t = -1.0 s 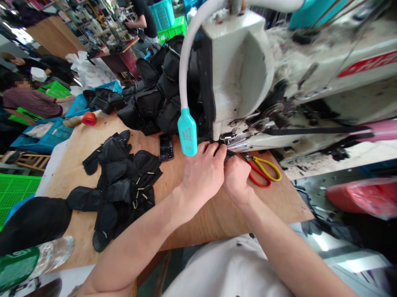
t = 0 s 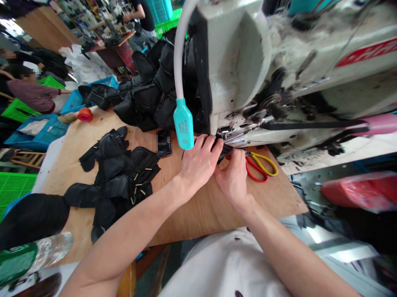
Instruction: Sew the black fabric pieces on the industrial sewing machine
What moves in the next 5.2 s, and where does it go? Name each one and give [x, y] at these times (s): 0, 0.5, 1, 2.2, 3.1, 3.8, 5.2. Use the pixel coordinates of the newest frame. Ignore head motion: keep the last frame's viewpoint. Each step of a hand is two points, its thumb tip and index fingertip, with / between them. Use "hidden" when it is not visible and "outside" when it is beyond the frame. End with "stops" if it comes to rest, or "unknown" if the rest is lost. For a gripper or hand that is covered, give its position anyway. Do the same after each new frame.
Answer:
black fabric pouch piece: [222, 152] [212, 146] [215, 147] [216, 145] [213, 142] [217, 146] [209, 143]
left hand: [217, 151]/[222, 141] [216, 159]/[221, 156] [215, 157]/[224, 152] [226, 153]/[225, 152] [220, 154]/[223, 149] [213, 152]/[219, 150] [207, 146]/[214, 143]
right hand: [219, 160]/[224, 155] [226, 160]/[225, 157] [226, 160]/[224, 158] [228, 156]/[223, 156] [227, 157]/[223, 153] [228, 157]/[224, 156] [222, 149]/[222, 152]

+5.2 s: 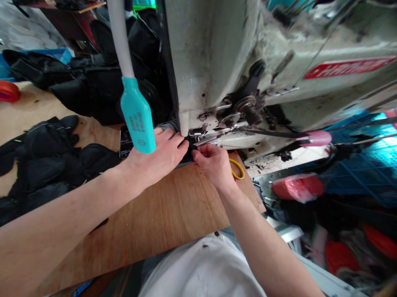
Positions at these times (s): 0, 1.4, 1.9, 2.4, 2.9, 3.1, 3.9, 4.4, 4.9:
black fabric pouch piece: [180, 144] [174, 151] [174, 153] [177, 146] [183, 147] [180, 147] [178, 137] [179, 143] [163, 130]
left hand: [177, 148]/[185, 145] [190, 167]/[192, 150] [194, 163]/[195, 148] [190, 170]/[196, 152] [192, 172]/[200, 162] [192, 173]/[200, 163] [188, 153]/[197, 147] [188, 157]/[196, 153] [188, 151]/[194, 149]
right hand: [193, 152]/[194, 156] [195, 160]/[193, 161] [197, 159]/[197, 159] [194, 154]/[196, 153] [202, 166]/[202, 162] [203, 168]/[200, 166] [189, 156]/[194, 152] [202, 165]/[197, 162] [197, 156]/[195, 155]

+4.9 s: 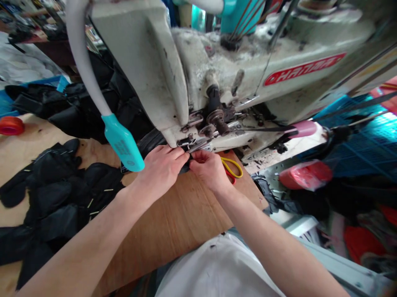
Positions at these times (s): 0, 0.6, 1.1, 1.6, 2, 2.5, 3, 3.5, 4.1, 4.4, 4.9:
black fabric pouch piece: [155, 144] [154, 146] [144, 149] [141, 167] [141, 170] [180, 164] [182, 163] [154, 167] [174, 170] [178, 175] [177, 169]
left hand: [181, 160]/[187, 156] [182, 157]/[182, 161] [175, 154]/[177, 150] [175, 155]/[178, 153] [175, 158]/[180, 153] [175, 162]/[182, 155] [177, 161]/[182, 159] [181, 159]/[185, 158] [182, 163]/[187, 156] [183, 164]/[187, 155] [174, 168]/[168, 153]
right hand: [190, 163]/[189, 162] [190, 159]/[189, 161] [189, 158]/[189, 162] [183, 159]/[188, 160] [181, 161]/[189, 159] [187, 163]/[186, 163] [188, 164]/[187, 163] [188, 161]/[187, 160] [189, 164]/[187, 161] [190, 167]/[189, 161] [190, 162]/[190, 162]

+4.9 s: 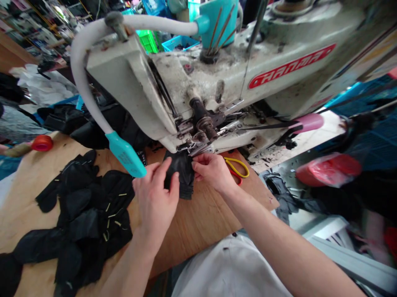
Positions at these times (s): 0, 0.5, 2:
black fabric pouch piece: [180, 173] [178, 175] [168, 152]
left hand: [176, 172]/[170, 159] [166, 176]/[162, 168] [155, 153]/[146, 147]
right hand: [192, 165]/[192, 165] [186, 168]/[193, 167] [228, 174]/[225, 167]

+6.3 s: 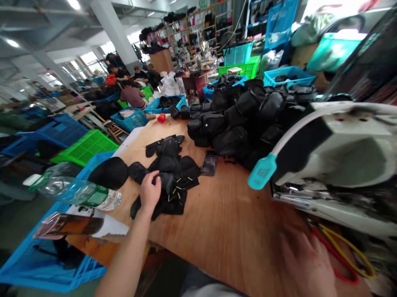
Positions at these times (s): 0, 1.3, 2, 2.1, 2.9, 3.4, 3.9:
black fabric piece with zipper: [165, 175] [199, 218] [259, 241] [261, 245] [266, 248] [265, 256] [256, 252]
left hand: [157, 178]/[159, 173] [186, 196]/[183, 192] [248, 232]/[240, 211] [252, 237]/[245, 214] [267, 259]/[260, 244] [251, 245]/[252, 246] [257, 237]/[259, 237]
right hand: [279, 239]/[277, 230] outside/[228, 266] [298, 273]/[296, 257] [268, 255]/[265, 244] [264, 258]/[263, 262] [273, 245]/[269, 248] [262, 243]/[262, 237]

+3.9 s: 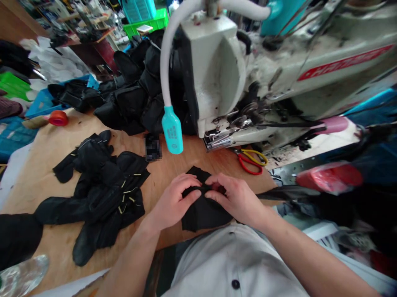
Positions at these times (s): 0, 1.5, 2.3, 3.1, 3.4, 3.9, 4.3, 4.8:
black fabric piece with zipper: [205, 202] [209, 164] [214, 169] [221, 176] [219, 173] [216, 167] stops
left hand: [202, 190]/[204, 188] [205, 143]/[202, 136] [205, 132]/[196, 124] [203, 158]/[211, 157] [203, 153]/[210, 152] [207, 148]/[209, 146] [206, 149]/[209, 146] [201, 152]/[207, 147]
right hand: [208, 191]/[207, 187] [209, 149]/[210, 156] [211, 145]/[211, 153] [214, 164]/[216, 162] [212, 157]/[213, 156] [208, 152]/[212, 153] stops

